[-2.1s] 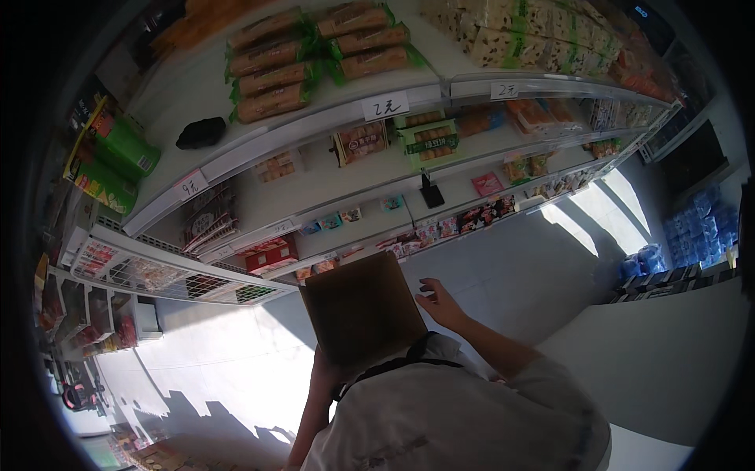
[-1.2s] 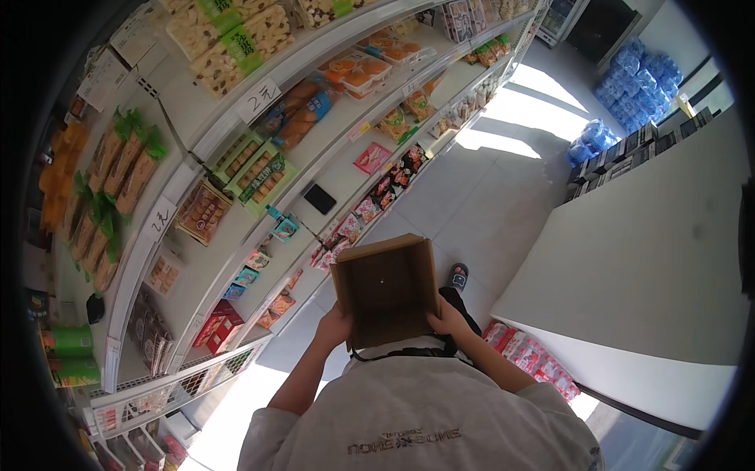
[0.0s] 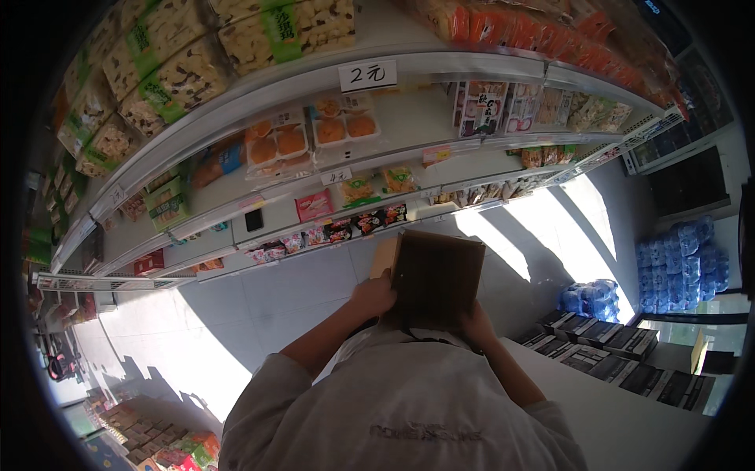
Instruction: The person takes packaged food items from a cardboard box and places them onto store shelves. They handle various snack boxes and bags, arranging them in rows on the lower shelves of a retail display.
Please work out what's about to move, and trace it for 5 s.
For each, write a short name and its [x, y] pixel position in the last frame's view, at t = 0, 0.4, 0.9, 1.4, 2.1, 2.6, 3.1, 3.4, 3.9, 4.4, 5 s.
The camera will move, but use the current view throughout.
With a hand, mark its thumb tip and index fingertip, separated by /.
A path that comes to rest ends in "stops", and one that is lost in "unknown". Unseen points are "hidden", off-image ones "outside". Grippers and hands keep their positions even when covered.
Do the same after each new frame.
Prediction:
open brown cardboard box: [429, 280] [429, 270] [318, 338] [233, 372] [185, 356] [204, 325] [211, 302] stops
red Orion pie box: hidden hidden hidden [155, 264] [155, 264] [158, 260] [162, 261] [202, 308] hidden hidden hidden
left hand: [389, 292]/[383, 273] [403, 301]/[384, 284] [325, 378]/[298, 373] [241, 409]/[227, 404] [191, 378]/[191, 373] [205, 344]/[205, 338] [208, 317]/[202, 309] [209, 317]/[202, 309] [206, 317]/[200, 312] [202, 311]/[198, 309] [203, 309]/[200, 304]
right hand: [458, 309]/[463, 298] [469, 279]/[467, 267] [349, 313]/[343, 305] [241, 340]/[242, 332] [175, 274]/[170, 258] [167, 261]/[162, 249] [173, 264]/[173, 248] [210, 306]/[201, 299] [225, 308]/[222, 303] [177, 300]/[173, 299] [142, 254]/[137, 249]

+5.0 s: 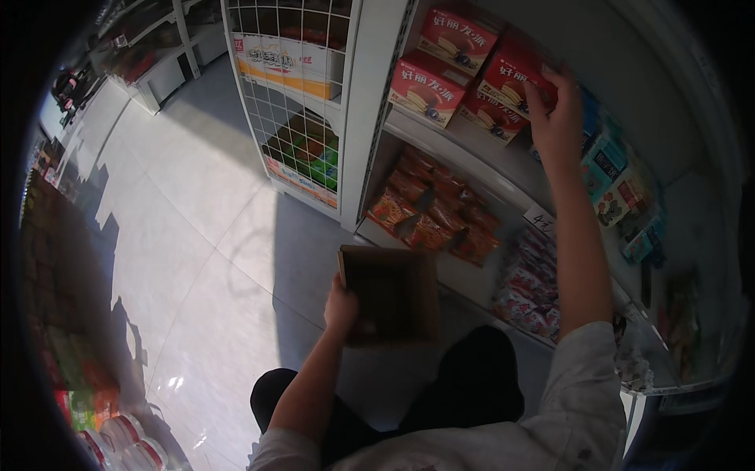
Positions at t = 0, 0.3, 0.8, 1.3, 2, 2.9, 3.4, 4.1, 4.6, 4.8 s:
red Orion pie box: [519, 77] [514, 86] [392, 292] hidden hidden hidden hidden hidden hidden hidden
red Orion pie box: [427, 91] [427, 91] [427, 91] [427, 91] [427, 91] [427, 91] [434, 89] [388, 274] hidden hidden
right hand: [523, 83]/[542, 67] [534, 110]/[560, 83] [406, 302]/[397, 277] [380, 311]/[379, 290] [359, 289]/[362, 268] [454, 120]/[471, 79] [448, 112]/[474, 82] [404, 297]/[409, 265] [364, 295]/[365, 288] [364, 299]/[366, 289]

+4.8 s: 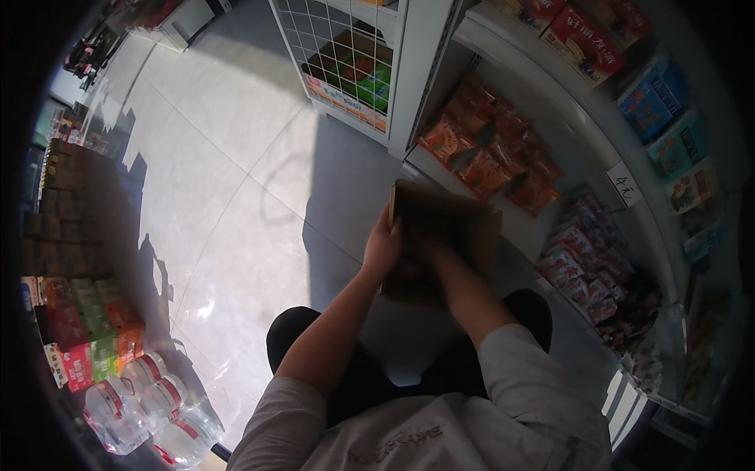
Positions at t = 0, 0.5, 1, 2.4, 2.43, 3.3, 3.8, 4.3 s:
red Orion pie box: [583, 45] [583, 45] [583, 45] [460, 228] [456, 233] hidden hidden hidden
red Orion pie box: [526, 12] [526, 12] [526, 12] [526, 12] [526, 12] [526, 12] [526, 12] outside
right hand: [405, 235]/[408, 224] [402, 238]/[403, 222] [573, 85]/[583, 58] [476, 249]/[477, 207] [469, 252]/[469, 213] [432, 238]/[436, 229] [434, 210]/[432, 202] outside

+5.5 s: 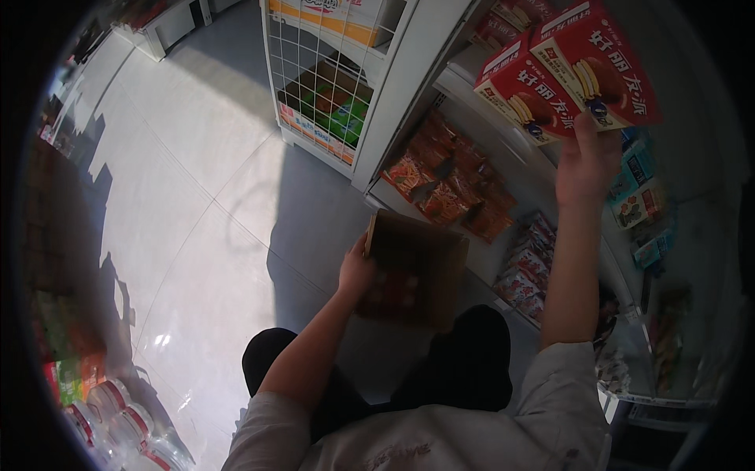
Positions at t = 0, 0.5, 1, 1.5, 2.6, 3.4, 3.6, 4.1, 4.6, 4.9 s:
red Orion pie box: [596, 67] [429, 236] [428, 247] [421, 234] hidden hidden hidden hidden hidden hidden
red Orion pie box: [525, 94] [408, 270] [400, 286] [350, 255] [374, 253] [392, 260] [401, 267] [403, 256] hidden hidden
left hand: [369, 257]/[368, 231] [390, 243]/[373, 212] [413, 268]/[395, 232] [342, 224]/[340, 202] [351, 221]/[356, 213] [382, 238]/[378, 222] [397, 247]/[390, 231] [383, 252]/[367, 224] [374, 255]/[366, 230] [376, 254]/[369, 229]
right hand: [580, 117]/[590, 90] [430, 264]/[442, 236] [431, 268]/[446, 227] [425, 261]/[439, 229] [376, 255]/[376, 249] [408, 249]/[398, 233] [398, 278]/[394, 242] [409, 271]/[412, 255] [398, 258]/[400, 248] [399, 257]/[400, 250]

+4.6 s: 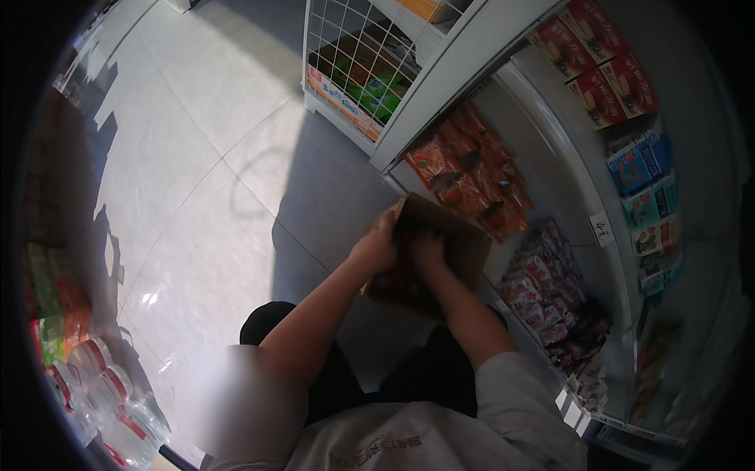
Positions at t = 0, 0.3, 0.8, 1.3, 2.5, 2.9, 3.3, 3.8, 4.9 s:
open brown cardboard box: [427, 257] [431, 257] [432, 255] [428, 256] [415, 260] [414, 269] [413, 263] [415, 268] [426, 260]
left hand: [389, 239]/[385, 211] [392, 238]/[387, 210] [396, 235]/[391, 208] [396, 236]/[392, 206] [378, 228]/[372, 205] [372, 237]/[353, 232] [369, 226]/[355, 226] [366, 245]/[350, 239] [397, 229]/[389, 221]
right hand: [410, 244]/[413, 234] [410, 244]/[411, 236] [411, 246]/[413, 241] [408, 241]/[408, 233] [447, 232]/[449, 214] [454, 245]/[456, 224] [457, 248]/[463, 225] [453, 240]/[454, 218] [471, 236]/[475, 222]

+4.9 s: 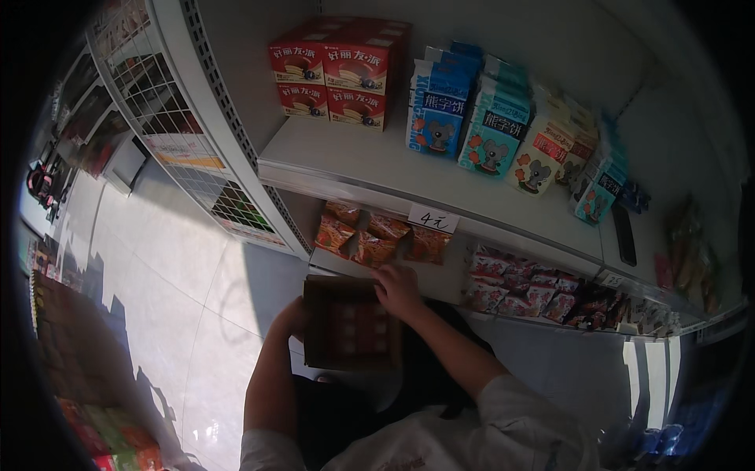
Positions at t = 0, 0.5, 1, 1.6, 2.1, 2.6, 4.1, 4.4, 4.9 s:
blue koala biscuit carton: [438, 114] [438, 114] [438, 114] [438, 114] [431, 117] [348, 313] hidden [329, 316] [338, 318]
left hand: [322, 309]/[321, 303] [317, 319]/[318, 313] [314, 321]/[313, 325] [323, 321]/[323, 325] [313, 322]/[313, 327] [316, 312]/[312, 309] [338, 305]/[332, 299] [342, 342]/[340, 337] [351, 346]/[350, 343]
right hand: [380, 284]/[375, 271] [398, 325]/[396, 316] outside [469, 94]/[484, 61] [439, 107]/[459, 72] [347, 299]/[347, 280] [328, 309]/[331, 298] [330, 318]/[332, 307] [370, 317]/[359, 306]

